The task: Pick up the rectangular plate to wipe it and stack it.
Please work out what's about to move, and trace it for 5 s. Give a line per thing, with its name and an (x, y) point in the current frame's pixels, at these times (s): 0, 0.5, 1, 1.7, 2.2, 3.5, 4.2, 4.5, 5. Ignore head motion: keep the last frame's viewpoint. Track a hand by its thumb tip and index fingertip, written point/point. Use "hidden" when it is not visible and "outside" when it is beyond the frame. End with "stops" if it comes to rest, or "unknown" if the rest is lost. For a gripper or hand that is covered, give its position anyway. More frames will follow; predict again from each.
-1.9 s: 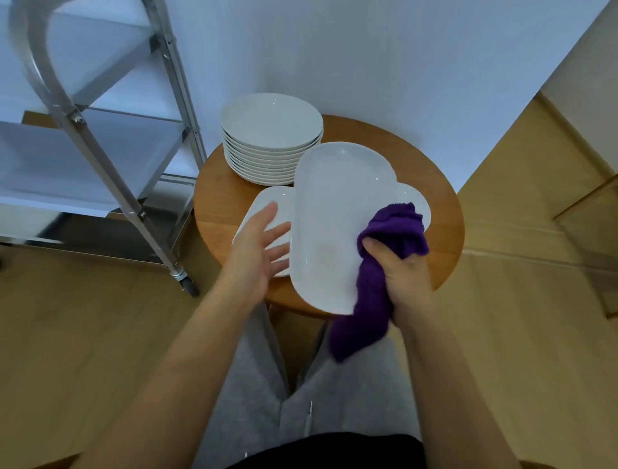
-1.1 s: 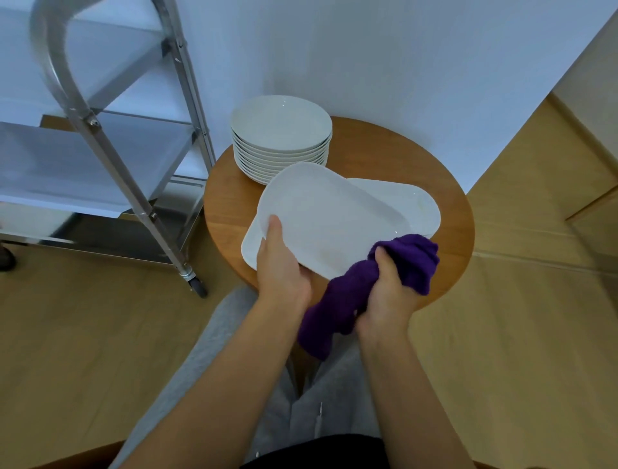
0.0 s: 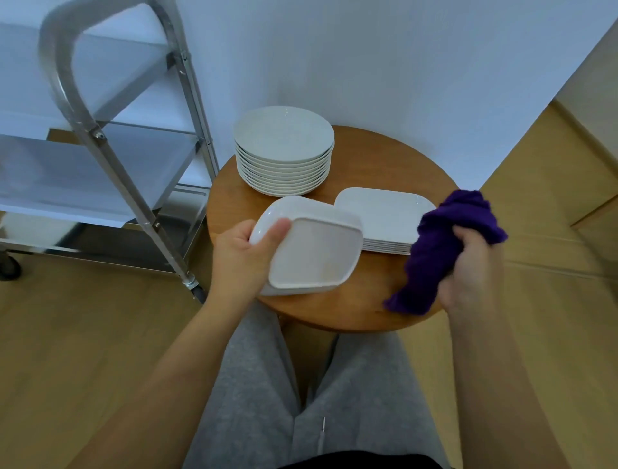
purple cloth: (439, 247) (373, 256) (383, 221) (345, 308) (356, 292) (386, 288) (389, 300) (380, 312) (406, 212)
white rectangular plate: (309, 244) (356, 222) (339, 223) (334, 223) (282, 233) (276, 222) stops
white rectangular plate: (384, 215) (384, 215) (384, 215) (384, 215) (384, 215) (384, 215) (385, 221) (354, 244) (348, 255)
left hand: (286, 216)/(280, 233) (281, 212)/(303, 223) (291, 192)/(298, 232) (308, 239)/(281, 220) (245, 249)/(243, 240) (339, 209)/(328, 219) (322, 215)/(336, 219) (302, 209)/(314, 218) (296, 214)/(304, 229)
right hand: (450, 219)/(457, 203) (287, 230)/(294, 203) (388, 211)/(403, 187) (357, 247)/(358, 231) (366, 236)/(374, 235) (411, 231)/(415, 231) (431, 231)/(443, 232) (403, 238)/(407, 237) (398, 214)/(421, 185)

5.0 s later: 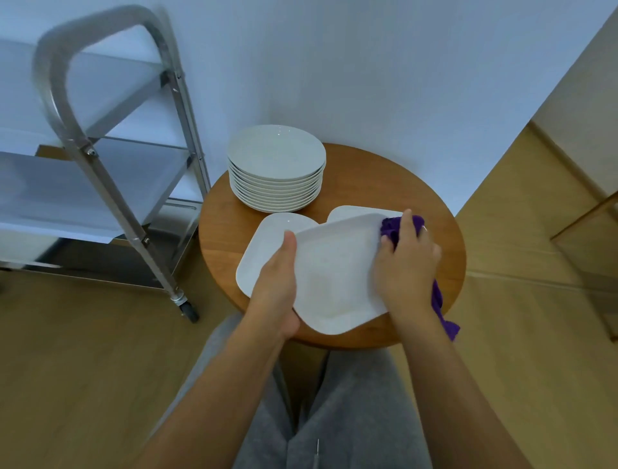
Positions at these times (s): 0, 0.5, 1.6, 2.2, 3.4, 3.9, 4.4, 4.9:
purple cloth: (398, 230) (358, 300) (291, 251) (361, 245) (344, 292) (412, 276) (280, 240) (378, 300)
white rectangular plate: (343, 273) (334, 249) (328, 289) (325, 252) (343, 246) (332, 272) (312, 223) (339, 259)
left hand: (291, 232)/(299, 247) (267, 235)/(286, 250) (279, 208)/(304, 230) (269, 204)/(287, 211) (281, 228)/(294, 230) (302, 212)/(323, 225) (249, 214)/(282, 221) (292, 236)/(295, 233)
right hand: (390, 232)/(412, 204) (278, 273)/(281, 232) (306, 263)/(283, 235) (356, 256)/(364, 220) (398, 223)/(403, 223) (343, 208)/(347, 178) (285, 261)/(292, 225) (385, 220)/(403, 199)

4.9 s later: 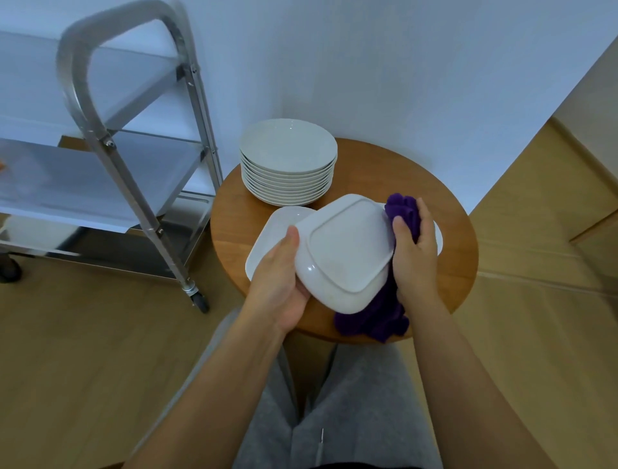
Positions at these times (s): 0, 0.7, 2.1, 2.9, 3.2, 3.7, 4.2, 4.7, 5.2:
purple cloth: (384, 295) (350, 241) (371, 305) (367, 306) (368, 306) (375, 305) (378, 304) (386, 298) (396, 296)
white rectangular plate: (346, 251) (309, 235) (302, 240) (284, 252) (287, 253) (275, 253) stops
white rectangular plate: (437, 238) (437, 238) (437, 238) (437, 238) (437, 238) (437, 238) (437, 238) (397, 213) (398, 204)
left hand: (300, 228)/(303, 226) (294, 217)/(314, 215) (317, 256)/(322, 229) (318, 269)/(300, 236) (327, 257)/(307, 236) (343, 226)/(332, 232) (340, 221)/(334, 230) (341, 220)/(333, 227) (343, 213)/(341, 217)
right hand: (394, 215)/(414, 193) (344, 246)/(357, 216) (399, 240)/(403, 216) (391, 247)/(396, 227) (393, 247)/(397, 226) (402, 248)/(406, 231) (408, 245)/(412, 227) (418, 235)/(422, 217) (436, 237)/(441, 222)

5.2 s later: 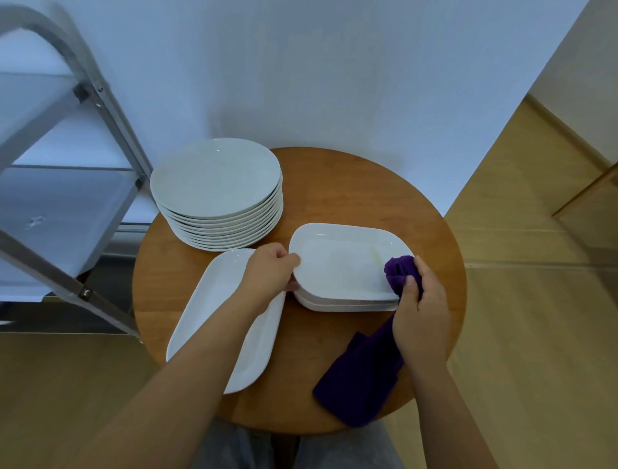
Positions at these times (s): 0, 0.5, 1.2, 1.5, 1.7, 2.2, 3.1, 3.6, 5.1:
purple cloth: (372, 358) (396, 342) (375, 241) (381, 311) (241, 320) (258, 370) (300, 412) (294, 392) (233, 342)
white rectangular plate: (351, 261) (352, 270) (313, 321) (291, 343) (290, 312) (283, 329) (263, 350) (286, 334) (268, 414)
left hand: (296, 254)/(291, 261) (294, 231)/(318, 245) (245, 288)/(262, 289) (227, 300)/(251, 312) (208, 309)/(238, 306) (187, 309)/(217, 325) (193, 293)/(210, 274) (232, 324)/(233, 298) (287, 407)/(293, 341)
right hand: (412, 275)/(416, 252) (459, 273)/(450, 260) (354, 265)/(349, 223) (301, 268)/(308, 215) (227, 323)/(229, 272) (247, 433)/(241, 370) (306, 427)/(297, 378) (290, 392)/(289, 352) (218, 377)/(193, 311)

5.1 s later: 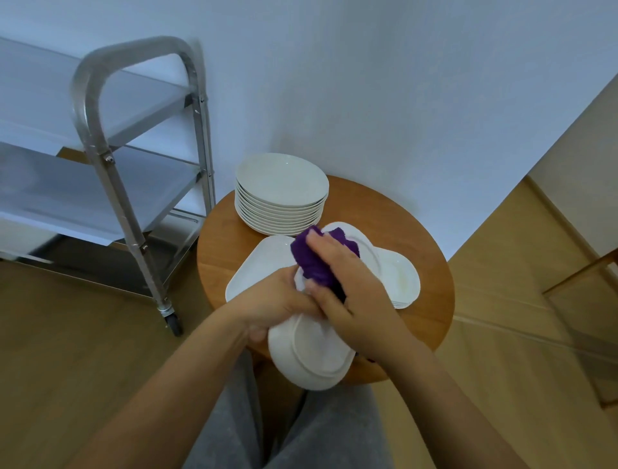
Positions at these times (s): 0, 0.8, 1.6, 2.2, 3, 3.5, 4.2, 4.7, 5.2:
purple cloth: (319, 256) (348, 358) (306, 251) (345, 339) (336, 369) (344, 347) (337, 346) (345, 345) (364, 353)
white rectangular plate: (323, 309) (340, 261) (322, 257) (327, 256) (346, 285) (288, 280) (277, 282) (266, 274) (266, 274)
left hand: (334, 311)/(341, 278) (311, 220)/(334, 235) (325, 299)/(302, 259) (296, 232)/(317, 243) (309, 282)/(290, 257) (247, 268)/(250, 292) (233, 273)/(228, 283) (324, 258)/(313, 253) (332, 246)/(323, 244)
right hand: (303, 277)/(304, 231) (387, 270)/(409, 246) (311, 305)/(328, 273) (366, 262)/(380, 234) (384, 270)/(384, 266) (367, 271)/(374, 272) (360, 275)/(367, 274) (371, 274)/(379, 273) (391, 285)/(393, 283)

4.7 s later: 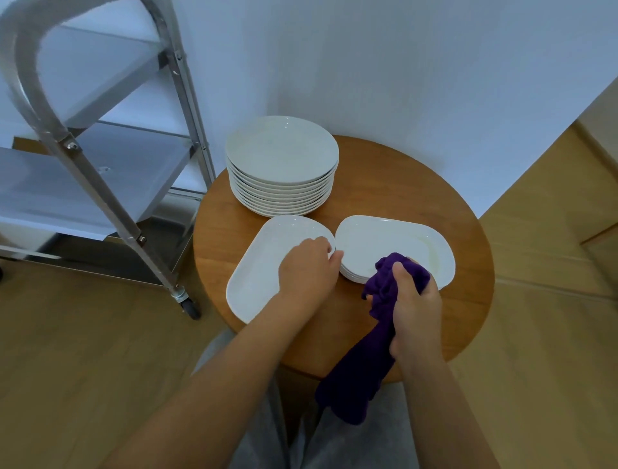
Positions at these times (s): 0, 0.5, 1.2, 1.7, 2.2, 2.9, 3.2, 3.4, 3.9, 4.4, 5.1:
purple cloth: (369, 346) (392, 352) (397, 354) (406, 347) (415, 358) (454, 309) (406, 311) (401, 321) (291, 292) (356, 304) (298, 300)
white rectangular plate: (394, 250) (394, 250) (394, 250) (403, 247) (397, 265) (378, 298) (366, 310) (366, 325) (346, 287) (348, 304) (352, 284)
left hand: (337, 243)/(324, 237) (346, 224)/(335, 222) (337, 222)/(339, 224) (352, 218)/(348, 221) (348, 225)/(353, 247) (319, 271)/(330, 274) (314, 272)/(328, 281) (319, 287)/(333, 287) (273, 270)/(300, 271) (276, 268)/(288, 267) (290, 242)/(304, 250)
right hand: (396, 261)/(405, 258) (420, 270)/(422, 266) (430, 270)/(431, 268) (440, 271)/(441, 268) (446, 276)/(477, 276) (514, 233)/(518, 220) (395, 246)/(426, 216) (388, 265)/(416, 231) (276, 308)/(293, 251) (357, 321)/(355, 278) (263, 335)/(291, 260)

